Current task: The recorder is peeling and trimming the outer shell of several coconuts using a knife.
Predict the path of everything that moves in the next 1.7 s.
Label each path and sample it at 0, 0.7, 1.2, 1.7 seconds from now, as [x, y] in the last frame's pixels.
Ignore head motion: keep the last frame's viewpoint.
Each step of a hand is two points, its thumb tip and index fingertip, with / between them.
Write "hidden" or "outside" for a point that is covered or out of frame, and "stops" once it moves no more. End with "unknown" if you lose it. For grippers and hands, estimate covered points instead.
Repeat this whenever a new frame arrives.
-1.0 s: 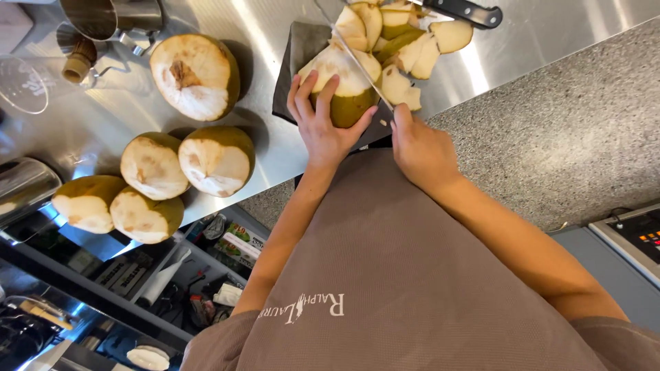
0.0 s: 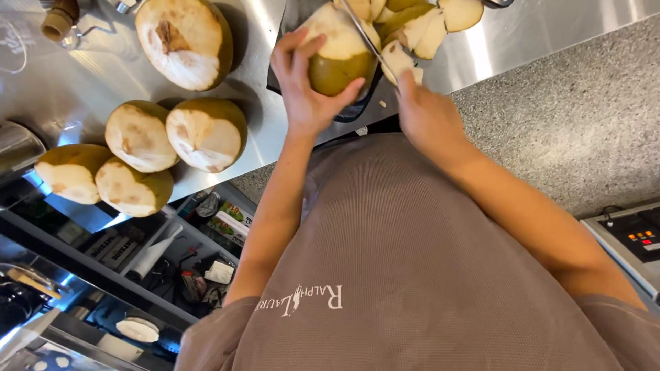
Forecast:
partly peeled green coconut: [338, 49] [345, 58] [347, 64] [339, 49]
long kitchen knife: [371, 45] [390, 50] [391, 42] [377, 38]
left hand: [357, 79]/[320, 39] [354, 85]/[321, 38] [350, 97]/[324, 36] [374, 87]/[334, 27]
right hand: [399, 94]/[403, 75] [407, 91]/[419, 66] [411, 87]/[422, 67] [394, 102]/[406, 86]

